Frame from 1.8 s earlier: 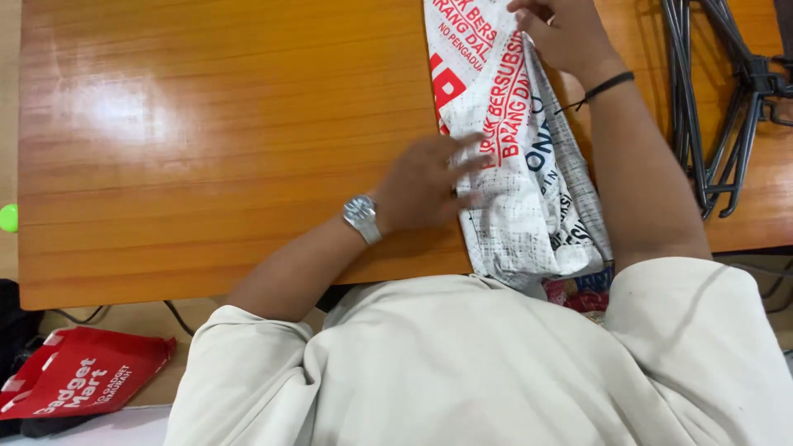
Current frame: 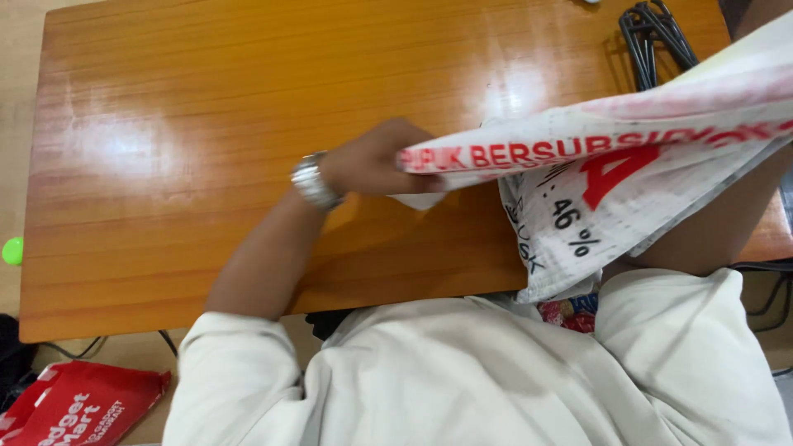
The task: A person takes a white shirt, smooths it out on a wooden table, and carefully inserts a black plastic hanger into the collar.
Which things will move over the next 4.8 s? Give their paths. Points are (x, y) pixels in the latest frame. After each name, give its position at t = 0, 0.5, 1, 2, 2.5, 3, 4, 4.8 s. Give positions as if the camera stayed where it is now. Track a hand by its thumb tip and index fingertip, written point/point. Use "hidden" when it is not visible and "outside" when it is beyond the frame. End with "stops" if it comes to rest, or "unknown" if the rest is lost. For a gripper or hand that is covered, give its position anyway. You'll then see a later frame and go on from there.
white printed T-shirt: (601, 167) (505, 270) (402, 87) (406, 76) (405, 122) (403, 98) (387, 77) (382, 81)
left hand: (432, 194)/(426, 182) (307, 318)/(330, 308) (388, 92)/(380, 57) (341, 91)/(311, 60) (394, 148)/(398, 146) (295, 73)/(292, 54) (385, 177)/(385, 167) (391, 162)/(391, 157)

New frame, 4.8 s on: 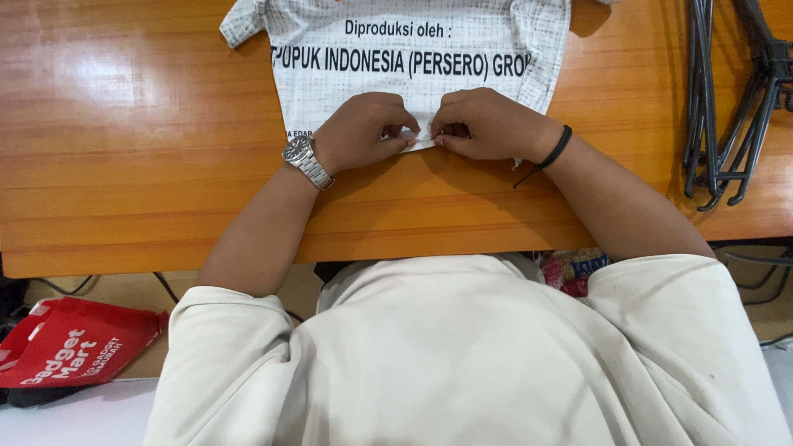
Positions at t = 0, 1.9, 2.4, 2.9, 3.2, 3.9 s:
white printed T-shirt: (409, 43) (432, 71) (439, 51) stops
left hand: (409, 140)/(410, 134) (312, 31)/outside unknown
right hand: (447, 141)/(440, 135) (612, 25)/outside (511, 21)/outside (501, 31)/outside (503, 31)/outside (512, 32)/outside

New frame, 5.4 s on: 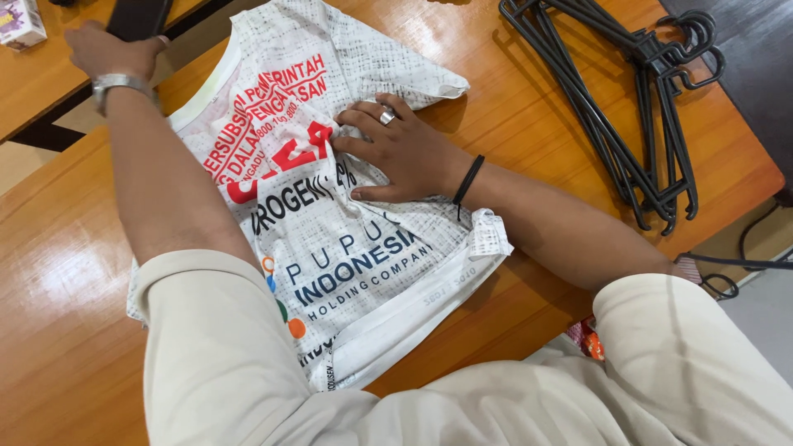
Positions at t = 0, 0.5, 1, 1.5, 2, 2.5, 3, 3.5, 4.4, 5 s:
white printed T-shirt: (316, 192) (316, 192) (316, 192) (301, 237) (308, 236) (299, 219) (306, 205) (303, 202) (294, 213) (295, 218)
left hand: (161, 36)/(97, 28) (160, 18)/outside unknown
right hand: (351, 192)/(336, 141) (353, 192)/(339, 140) (355, 160)/(348, 134) (451, 255)/(423, 215) (477, 236)/(465, 190) (458, 72)/(452, 73) (410, 127)/(401, 113) (410, 94)/(412, 104) (411, 131)/(421, 121) (401, 135)/(393, 121)

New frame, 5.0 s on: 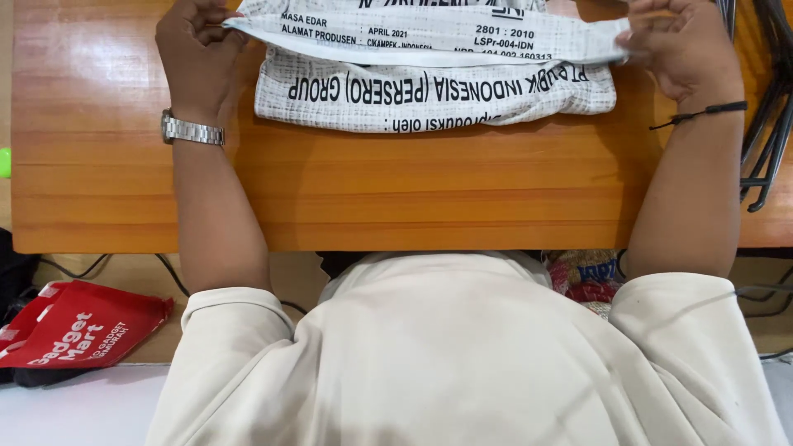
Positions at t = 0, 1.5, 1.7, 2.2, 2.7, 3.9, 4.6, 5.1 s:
white printed T-shirt: (434, 59) (445, 55) stops
left hand: (244, 34)/(231, 3) (261, 43)/(267, 27) (250, 31)/(255, 20) (252, 36)/(251, 26) (256, 29)/(254, 25) (254, 34)/(249, 21) (237, 10)/(226, 9) (239, 37)/(242, 32)
right hand: (627, 32)/(636, 11) (643, 27)/(657, 10) (673, 6)/outside (646, 13)/(654, 5) (648, 11)/(656, 11) (632, 24)/(649, 7) outside (660, 16)/(658, 12)

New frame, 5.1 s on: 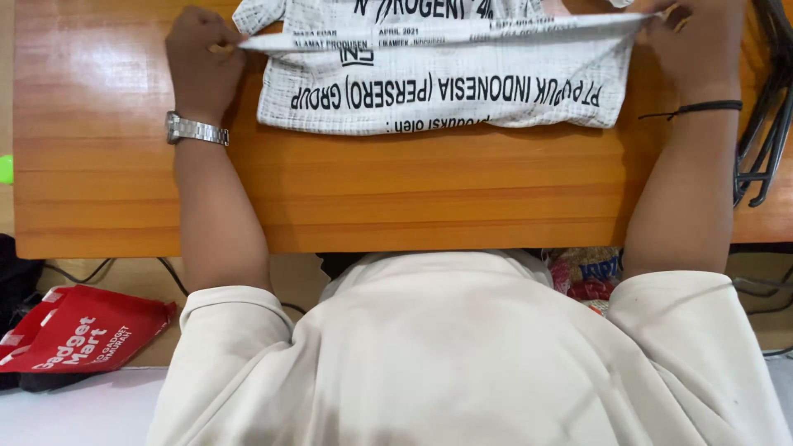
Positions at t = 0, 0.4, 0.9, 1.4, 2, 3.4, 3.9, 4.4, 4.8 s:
white printed T-shirt: (440, 59) (444, 58) (455, 56) (456, 57) (458, 59) hidden (460, 54) (456, 59) (453, 73)
left hand: (238, 47)/(240, 42) (245, 41)/(253, 18) (384, 40)/(388, 32) (376, 33)/(383, 30) (374, 34)/(387, 30) unknown
right hand: (649, 17)/(647, 13) (647, 12)/outside (520, 39)/(525, 27) (525, 37)/(526, 29) (524, 43)/(529, 33) unknown

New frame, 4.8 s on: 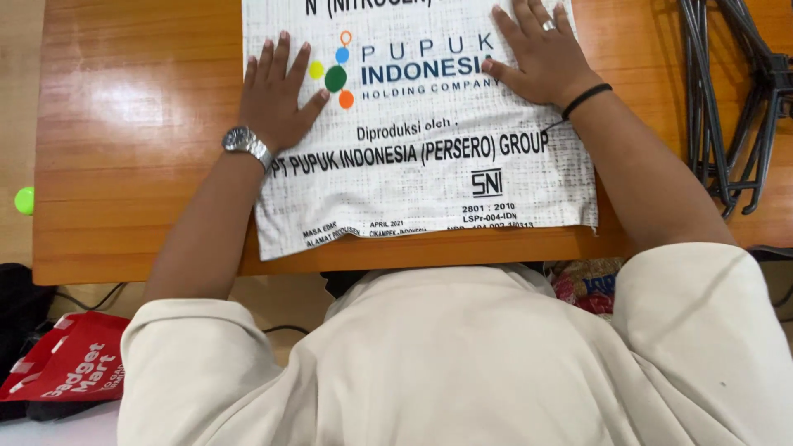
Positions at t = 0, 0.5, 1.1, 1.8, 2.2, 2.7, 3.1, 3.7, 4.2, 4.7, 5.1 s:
white printed T-shirt: (419, 93) (408, 118) (408, 129) (430, 129) (432, 138) stops
black plastic hanger: hidden hidden hidden hidden hidden hidden hidden (772, 116) (532, 3) (450, 73) (447, 81)
left hand: (323, 92)/(306, 45) (327, 184)/(313, 138) (331, 84)/(295, 36) (414, 44)/outside (429, 52)/(411, 1) (432, 60)/(419, 20) (443, 74)/(429, 34) (438, 80)/(428, 42) (387, 58)/(401, 58) (348, 27)/(365, 45) (358, 40)/(347, 64)
right hand: (487, 64)/(500, 11) (478, 163)/(492, 101) (478, 50)/outside (482, 59)/outside (476, 68)/(497, 12) (498, 66)/(515, 13) outside outside (627, 28)/(637, 34) (499, 74)/(507, 68) (496, 79)/(506, 71)

